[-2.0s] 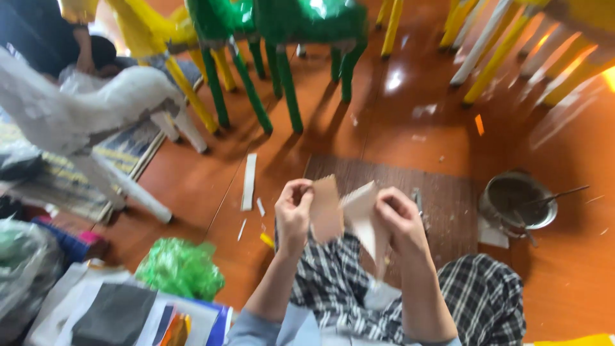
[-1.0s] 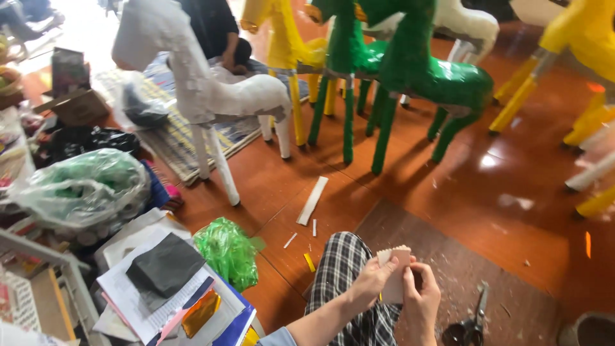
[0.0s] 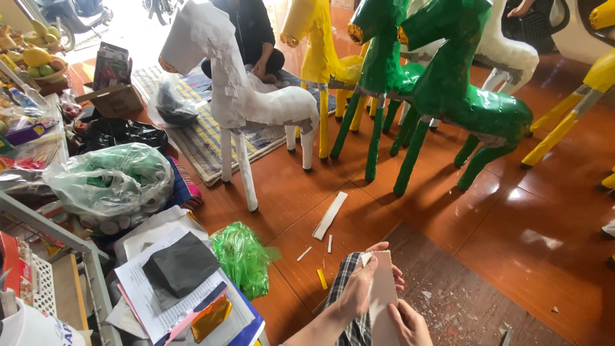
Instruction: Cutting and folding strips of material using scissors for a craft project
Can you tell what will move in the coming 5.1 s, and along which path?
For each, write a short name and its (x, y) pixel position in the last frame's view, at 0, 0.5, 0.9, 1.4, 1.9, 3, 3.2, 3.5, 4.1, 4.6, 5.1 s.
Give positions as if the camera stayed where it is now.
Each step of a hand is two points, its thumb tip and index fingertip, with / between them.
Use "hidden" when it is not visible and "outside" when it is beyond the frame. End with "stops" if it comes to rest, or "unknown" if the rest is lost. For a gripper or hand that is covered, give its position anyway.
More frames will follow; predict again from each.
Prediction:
stack of white zigzag-edged paper strips: (382, 296) (378, 303) (372, 303) (372, 300) (373, 303) (373, 301) (387, 297) (393, 303) (382, 311) (397, 318) (405, 320)
left hand: (375, 256)/(387, 247) (371, 256)/(379, 251) (365, 253)/(372, 247) (364, 251)/(371, 248) (369, 254)/(370, 248) (373, 259)/(374, 254) (392, 280)/(402, 286) (397, 296)/(406, 310) (393, 296)/(401, 311) (406, 306)/(418, 323) (407, 324)/(413, 327)
right hand: (391, 307)/(387, 303) (384, 311)/(379, 308) (375, 320)/(376, 317) (374, 333)/(375, 326) (381, 340)/(381, 324) (382, 339)/(380, 322) (390, 331)/(387, 320) (388, 332)/(385, 326) (383, 344)/outside (398, 338)/(392, 339) (406, 339)/outside

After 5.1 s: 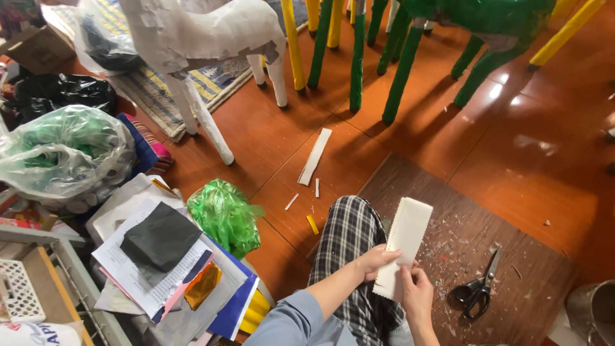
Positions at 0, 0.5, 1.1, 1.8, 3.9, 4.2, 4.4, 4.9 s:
stack of white zigzag-edged paper strips: (403, 249) (407, 248) (406, 242) (401, 238) (397, 231) (401, 228) (401, 226) (397, 223)
yellow-and-white paper strips: hidden hidden hidden (426, 239) (448, 256) stops
left hand: (404, 252)/(410, 253) (403, 251)/(409, 255) (400, 247)/(407, 254) (405, 244)/(409, 250) (395, 230)/(407, 245) (396, 232)/(399, 238) (397, 236)/(401, 234) (401, 230)/(407, 233)
right hand: (403, 267)/(402, 278) (408, 268)/(408, 280) (409, 264)/(408, 275) (426, 263)/(422, 267) unknown

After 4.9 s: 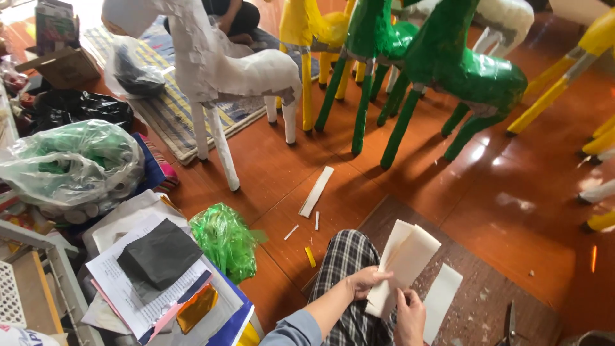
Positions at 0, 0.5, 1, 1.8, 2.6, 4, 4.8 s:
stack of white zigzag-edged paper strips: (392, 266) (385, 275) (385, 271) (387, 272) (374, 270) (394, 275) (391, 272)
left hand: (395, 273)/(401, 277) (383, 280)/(385, 284) (389, 277)/(388, 279) (380, 279)/(383, 279) (366, 275)/(367, 275) (392, 273)/(404, 282) (390, 274)/(399, 281)
right hand: (398, 290)/(396, 300) (412, 301)/(411, 297) (434, 326)/(435, 324) (392, 297)/(396, 303) (432, 319)/(429, 324) (434, 317)/(432, 330) (392, 289)/(398, 303)

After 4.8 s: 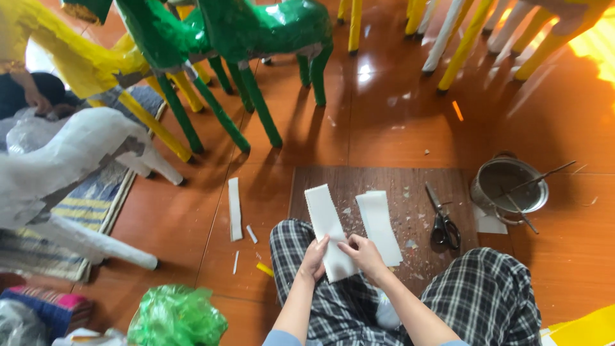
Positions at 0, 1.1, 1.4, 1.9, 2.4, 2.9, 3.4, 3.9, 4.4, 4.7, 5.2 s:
stack of white zigzag-edged paper strips: (330, 232) (325, 229) (326, 231) (329, 234) (331, 239) (315, 244) (250, 306) (249, 326) outside outside outside
yellow-and-white paper strips: (379, 228) (379, 228) (379, 228) (379, 228) (379, 228) (381, 230) (383, 219) (376, 216) (371, 225) (347, 230) (334, 302)
left hand: (329, 234)/(341, 233) (326, 232)/(335, 234) (325, 233)/(334, 235) (325, 235)/(331, 235) (328, 237)/(323, 240) (322, 245)/(325, 239) (271, 295)/(265, 290) (250, 323)/(246, 309) (265, 326)/(248, 317) (315, 282)/(311, 266) (329, 264)/(351, 270)
right hand: (338, 244)/(350, 251) (385, 234)/(388, 248) (380, 229)/(385, 230) (338, 246)/(340, 250) (344, 247)/(346, 260) (385, 238)/(397, 235) (378, 238)/(396, 228) (383, 241)/(378, 216) (383, 243)/(383, 235) (361, 259)/(349, 234) (357, 269)/(352, 263)

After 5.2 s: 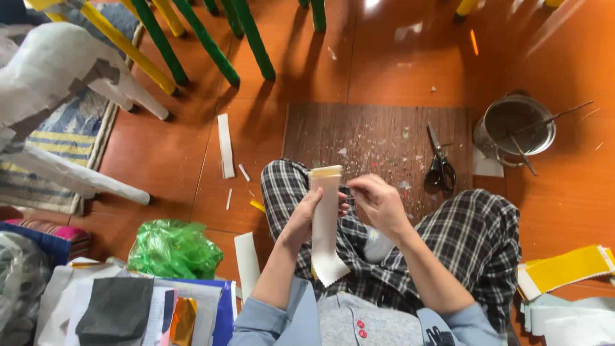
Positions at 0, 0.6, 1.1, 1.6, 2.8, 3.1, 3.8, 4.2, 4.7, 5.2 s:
yellow-and-white paper strips: (326, 224) (329, 233) (326, 227) (312, 218) (322, 224) (324, 226) (320, 227) stops
left hand: (322, 188)/(343, 195) (316, 194)/(344, 198) (313, 182)/(337, 197) (309, 172)/(329, 174) (324, 178)/(340, 170) (322, 178)/(345, 180) (324, 180)/(348, 185) (325, 178)/(344, 171) (321, 174)/(343, 178) (324, 180)/(339, 178)
right hand: (350, 193)/(346, 186) (341, 185)/(338, 181) (340, 202)/(334, 202) (343, 235)/(343, 240) (333, 176)/(333, 170) (333, 176)/(331, 169) (335, 175)/(333, 172) stops

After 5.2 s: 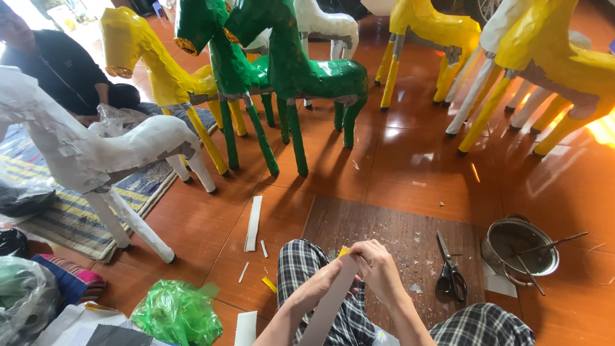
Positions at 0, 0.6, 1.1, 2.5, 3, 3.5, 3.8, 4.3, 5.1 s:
yellow-and-white paper strips: (330, 299) (322, 298) (348, 290) (345, 278) (342, 276) (316, 254) (285, 269) (257, 299) (257, 338)
black-handled scissors: (449, 272) (449, 272) (449, 272) (449, 272) (449, 272) (449, 272) (449, 272) (445, 268) (295, 307)
left hand: (340, 261)/(354, 264) (344, 279)/(346, 292) (325, 309)/(344, 296) (303, 282)/(310, 273) (303, 275)/(307, 280) (297, 236)/(301, 217) (277, 239)/(297, 243) (252, 261)/(271, 266) (261, 296)/(279, 302)
right hand: (352, 258)/(350, 255) (345, 272)/(341, 263) (362, 286)/(348, 284) (382, 279)/(374, 276) (383, 281)/(372, 267) (345, 283)/(339, 274) (421, 275)/(426, 277) (434, 276)/(455, 266) outside/(301, 306)

